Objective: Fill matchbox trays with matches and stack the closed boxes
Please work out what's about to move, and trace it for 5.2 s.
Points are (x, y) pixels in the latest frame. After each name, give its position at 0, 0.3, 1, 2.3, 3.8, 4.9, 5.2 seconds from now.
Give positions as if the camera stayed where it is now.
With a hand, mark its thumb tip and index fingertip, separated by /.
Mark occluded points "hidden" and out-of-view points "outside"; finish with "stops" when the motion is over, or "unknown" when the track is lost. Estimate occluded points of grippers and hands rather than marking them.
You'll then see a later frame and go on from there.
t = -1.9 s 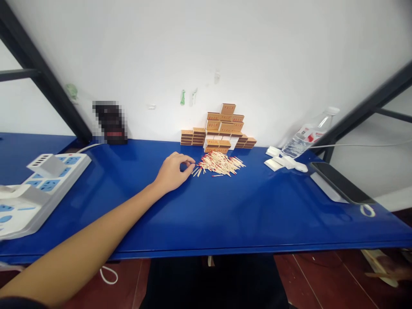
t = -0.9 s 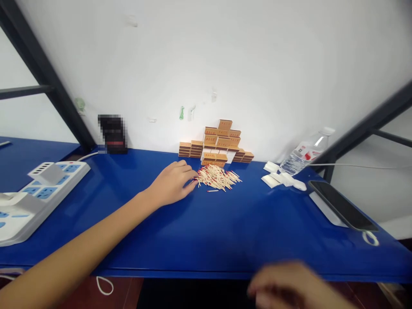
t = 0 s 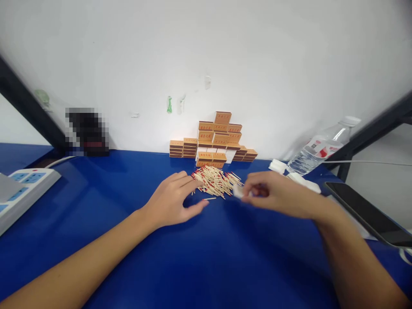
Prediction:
white matchbox tray: (239, 191) (213, 214) (214, 211) (214, 210) (215, 209) (213, 206) (213, 205)
small bunch of red-tipped matches: hidden hidden (235, 180) (236, 176) (238, 179) (213, 205) (215, 207)
left hand: (206, 201)/(205, 188) (211, 226)/(207, 213) (209, 220)/(207, 209) (209, 218)/(208, 208) (210, 216)/(210, 206) (209, 214)/(210, 204) (210, 212)/(209, 203)
right hand: (246, 199)/(245, 201) (218, 213)/(217, 213) (247, 184)/(248, 187) (230, 175)/(237, 176) (237, 179)/(245, 185) (226, 204)/(223, 212) (225, 199)/(227, 201)

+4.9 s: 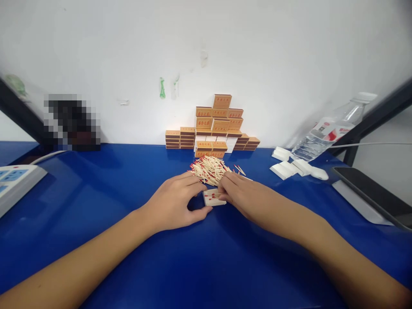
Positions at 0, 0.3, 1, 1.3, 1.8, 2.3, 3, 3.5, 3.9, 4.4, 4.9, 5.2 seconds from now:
small bunch of red-tipped matches: (214, 197) (216, 198) (213, 198) (211, 199) (213, 200) (215, 199) (214, 199) (214, 202) (219, 204) stops
right hand: (228, 195)/(225, 204) (227, 189)/(229, 192) (224, 194)/(227, 200) (214, 197)/(223, 200) (221, 196)/(230, 202) (227, 198)/(230, 201) (225, 199)/(227, 205) (219, 198)/(220, 205) (226, 189)/(225, 196) (247, 177)/(249, 177) (243, 183)/(248, 187) (237, 178)/(242, 184)

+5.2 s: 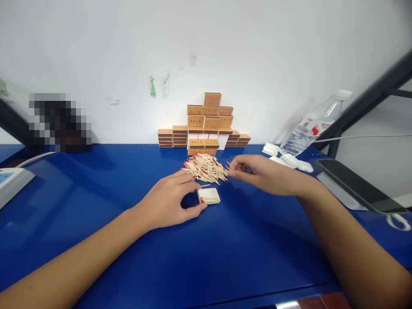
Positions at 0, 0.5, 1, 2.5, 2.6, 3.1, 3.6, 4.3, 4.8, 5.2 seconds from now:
small bunch of red-tipped matches: (229, 168) (232, 168) (232, 167) (215, 176) (207, 193) (209, 197) hidden hidden hidden hidden
right hand: (228, 173)/(233, 179) (232, 162)/(238, 168) (238, 174)/(240, 179) (218, 174)/(220, 177) (211, 187)/(213, 192) (217, 179)/(218, 182) (209, 193)/(211, 197) (211, 181)/(215, 185) (221, 175)/(225, 176) (211, 179)/(217, 181)

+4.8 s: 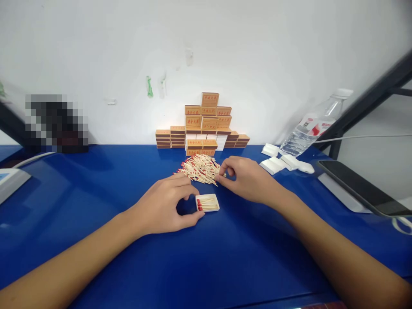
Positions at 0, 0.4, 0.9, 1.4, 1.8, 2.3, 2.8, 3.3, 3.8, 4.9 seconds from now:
white matchbox tray: (207, 203) (207, 202) (204, 195) stops
small bunch of red-tipped matches: hidden (210, 179) (217, 175) (203, 187) (203, 192) stops
left hand: (202, 212)/(199, 200) (201, 211)/(199, 201) (199, 203)/(195, 195) (198, 201)/(195, 191) (199, 203)/(196, 194) (200, 203)/(198, 195) (199, 203)/(197, 194) (200, 201)/(196, 194) (197, 195)/(197, 197) (201, 202)/(200, 194)
right hand: (219, 176)/(223, 177) (209, 180)/(215, 182) (221, 174)/(224, 176) (209, 188)/(213, 191) (209, 188)/(210, 190) (207, 193)/(212, 197) (212, 190)/(214, 194) (211, 193)/(215, 195) (212, 192)/(213, 197) (212, 196)/(214, 200)

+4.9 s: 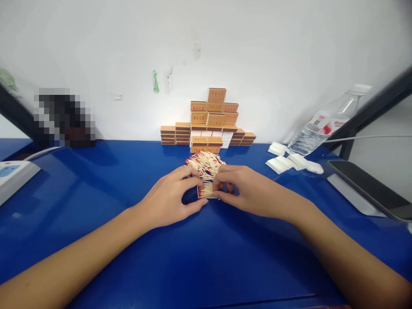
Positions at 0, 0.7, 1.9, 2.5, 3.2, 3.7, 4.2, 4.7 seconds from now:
right hand: (217, 193)/(218, 197) (217, 188)/(215, 192) (227, 196)/(231, 197) (220, 174)/(216, 172) (212, 193)/(212, 190) (213, 190)/(209, 196) (228, 171)/(230, 173) (227, 175)/(229, 179)

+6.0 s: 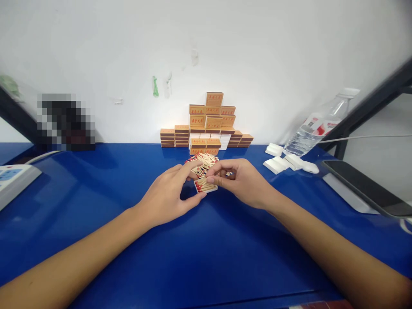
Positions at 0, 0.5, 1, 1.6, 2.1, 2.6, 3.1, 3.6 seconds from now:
red-tipped match: (204, 179) (206, 180) (206, 191) hidden hidden hidden hidden hidden
red-tipped match: hidden hidden hidden hidden hidden hidden (226, 174) (232, 162)
left hand: (203, 192)/(205, 163) (203, 190)/(202, 160) (204, 199)/(208, 175) (204, 199)/(207, 195) (206, 200)/(208, 184) (207, 197)/(207, 194) (205, 197)/(209, 196) (207, 197)/(209, 181)
right hand: (206, 179)/(207, 181) (212, 177)/(212, 180) (213, 189)/(214, 193) (214, 180)/(216, 184) (225, 176)/(226, 176) (225, 176)/(226, 177) (227, 174)/(230, 178) (239, 165)/(241, 167)

